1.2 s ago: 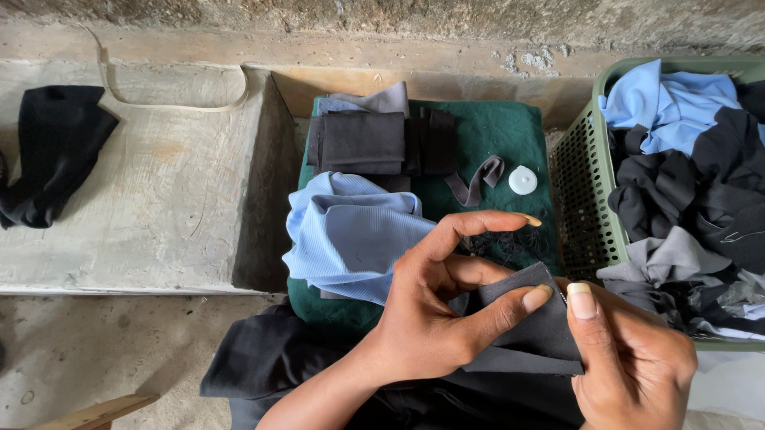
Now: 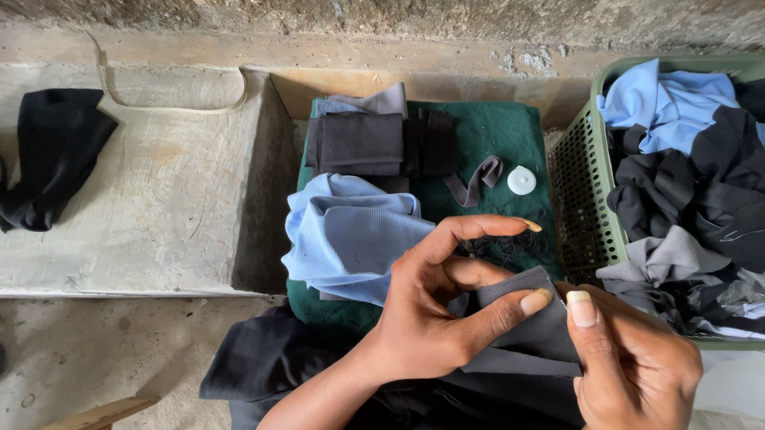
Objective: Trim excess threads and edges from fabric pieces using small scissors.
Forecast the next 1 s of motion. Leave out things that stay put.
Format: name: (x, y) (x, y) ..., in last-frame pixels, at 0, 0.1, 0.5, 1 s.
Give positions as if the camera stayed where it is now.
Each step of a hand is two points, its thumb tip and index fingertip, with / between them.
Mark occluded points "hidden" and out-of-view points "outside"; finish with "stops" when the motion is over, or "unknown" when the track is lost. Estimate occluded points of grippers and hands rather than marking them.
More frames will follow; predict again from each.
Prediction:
small scissors: (565, 307) (566, 308) (567, 312) (586, 301)
right hand: (580, 295)/(559, 328) (580, 297)/(554, 302) (581, 300)/(553, 331) (601, 297)/(559, 288)

